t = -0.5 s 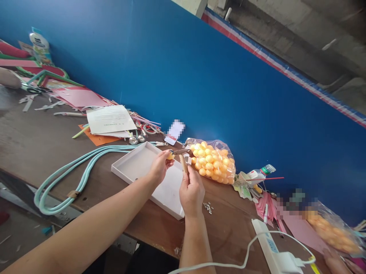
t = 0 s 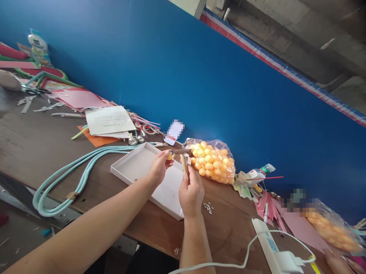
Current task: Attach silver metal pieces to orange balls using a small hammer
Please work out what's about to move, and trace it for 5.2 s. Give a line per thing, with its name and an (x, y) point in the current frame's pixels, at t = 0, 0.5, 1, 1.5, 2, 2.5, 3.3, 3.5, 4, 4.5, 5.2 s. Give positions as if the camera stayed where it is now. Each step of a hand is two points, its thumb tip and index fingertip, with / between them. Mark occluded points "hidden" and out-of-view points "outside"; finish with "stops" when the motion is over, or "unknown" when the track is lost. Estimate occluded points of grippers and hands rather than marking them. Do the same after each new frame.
small wooden-handled hammer: (184, 164) (184, 163) (183, 164) (183, 174) (209, 214) stops
orange ball with silver cap: (170, 155) (170, 156) (169, 156) (167, 154) (181, 161) (185, 166) (186, 166) (185, 167) (186, 167) (187, 166) (181, 166)
left hand: (171, 151)/(171, 152) (171, 151)/(171, 152) (169, 151)/(169, 153) (166, 149)/(166, 151) (181, 157)/(185, 156) (185, 163)/(191, 161) (185, 164)/(192, 161) (185, 163)/(191, 161) (186, 164)/(191, 162) (187, 165)/(191, 163) (184, 161)/(186, 160)
right hand: (187, 174)/(188, 165) (186, 175)/(188, 165) (186, 174)/(186, 165) (186, 179)/(184, 173) (189, 171)/(189, 164) (188, 169)/(189, 163) (188, 168)/(188, 163) (191, 168)/(187, 163) (188, 168)/(187, 163) (188, 169)/(187, 164) (240, 176)/(240, 169)

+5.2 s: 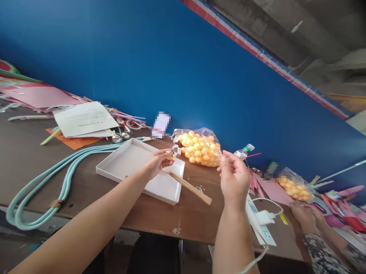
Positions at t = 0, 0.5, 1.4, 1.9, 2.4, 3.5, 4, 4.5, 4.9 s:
right hand: (223, 157)/(223, 152) (202, 186)/(200, 185) (176, 151)/(176, 154) (176, 159)/(177, 159) (177, 160)/(179, 159) stops

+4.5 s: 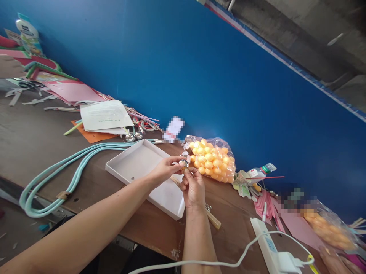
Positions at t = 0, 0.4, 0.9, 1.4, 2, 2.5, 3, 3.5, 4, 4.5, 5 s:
small wooden-handled hammer: (210, 218) (210, 218) (210, 218) (209, 216) (189, 173) (197, 166) (193, 165) (184, 163) (180, 163) stops
orange ball with silver cap: (183, 165) (183, 165) (182, 164) (178, 161) (174, 156) (174, 156) (173, 155) (172, 155) stops
left hand: (187, 163)/(189, 159) (187, 164)/(188, 160) (185, 161)/(187, 159) (183, 159)/(184, 160) (178, 152)/(178, 155) (178, 152)/(177, 154) (172, 150)/(174, 152) (173, 150)/(174, 152) (170, 150)/(173, 149) stops
right hand: (186, 169)/(189, 170) (185, 168)/(187, 171) (190, 166)/(189, 169) (175, 185)/(178, 176) (189, 178)/(190, 171) (195, 172)/(199, 165) (192, 171)/(196, 164) (186, 173)/(187, 162) (182, 174)/(183, 164) stops

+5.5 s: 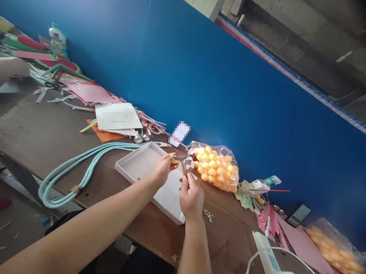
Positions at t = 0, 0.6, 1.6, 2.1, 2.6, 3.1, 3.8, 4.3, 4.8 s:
small wooden-handled hammer: (184, 169) (191, 171) (208, 224) stops
orange ball with silver cap: (174, 160) (175, 159) (182, 167) (187, 171) stops
left hand: (174, 155)/(177, 154) (175, 152)/(177, 155) (187, 160)/(187, 163) (192, 167)/(191, 171) (192, 169)/(193, 170) (193, 168)/(194, 169) (191, 170)/(192, 170) (190, 163)/(193, 167) (190, 163)/(193, 166)
right hand: (185, 179)/(185, 169) (192, 179)/(193, 170) (187, 177)/(186, 171) (187, 175)/(190, 168) (187, 175)/(191, 168) (188, 174)/(190, 167) (187, 175)/(189, 169) (191, 174)/(192, 168) (187, 174)/(192, 167)

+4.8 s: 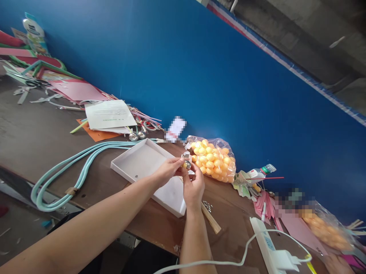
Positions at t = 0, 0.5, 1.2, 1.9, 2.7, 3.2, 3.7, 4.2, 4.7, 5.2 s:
orange ball with silver cap: (187, 165) (189, 164) (182, 159) (182, 157) (181, 159) (182, 160) (181, 161) (182, 160) (181, 159) (180, 157)
left hand: (187, 158)/(191, 160) (188, 162)/(191, 159) (179, 153)/(183, 157) (188, 161)/(184, 153) (187, 161)/(183, 155) (187, 162)/(183, 156) (186, 162)/(183, 156) (187, 162)/(183, 156) (187, 161)/(182, 155) (187, 158)/(181, 152)
right hand: (185, 168)/(190, 162) (191, 167)/(191, 162) (188, 169)/(191, 163) (226, 187)/(230, 179) (210, 201)/(208, 201) (209, 202)/(207, 205) (209, 205)/(206, 203) (220, 204)/(216, 198) (227, 203)/(226, 201) (233, 203)/(240, 203)

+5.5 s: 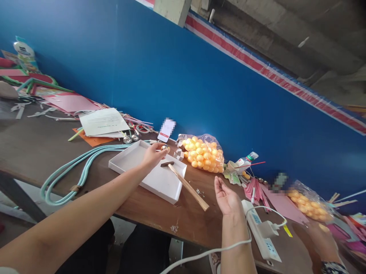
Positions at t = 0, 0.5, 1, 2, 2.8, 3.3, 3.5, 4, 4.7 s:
orange ball with silver cap: (164, 149) (166, 154) (166, 155) (169, 155) stops
left hand: (171, 149)/(167, 145) (171, 153)/(168, 151) (171, 152)/(169, 152) (172, 156)/(171, 151) (169, 152)/(172, 152) (170, 153)/(173, 152) stops
right hand: (220, 184)/(223, 178) (209, 187)/(210, 183) (199, 162)/(198, 165) (176, 158)/(176, 157) (174, 159)/(174, 159) stops

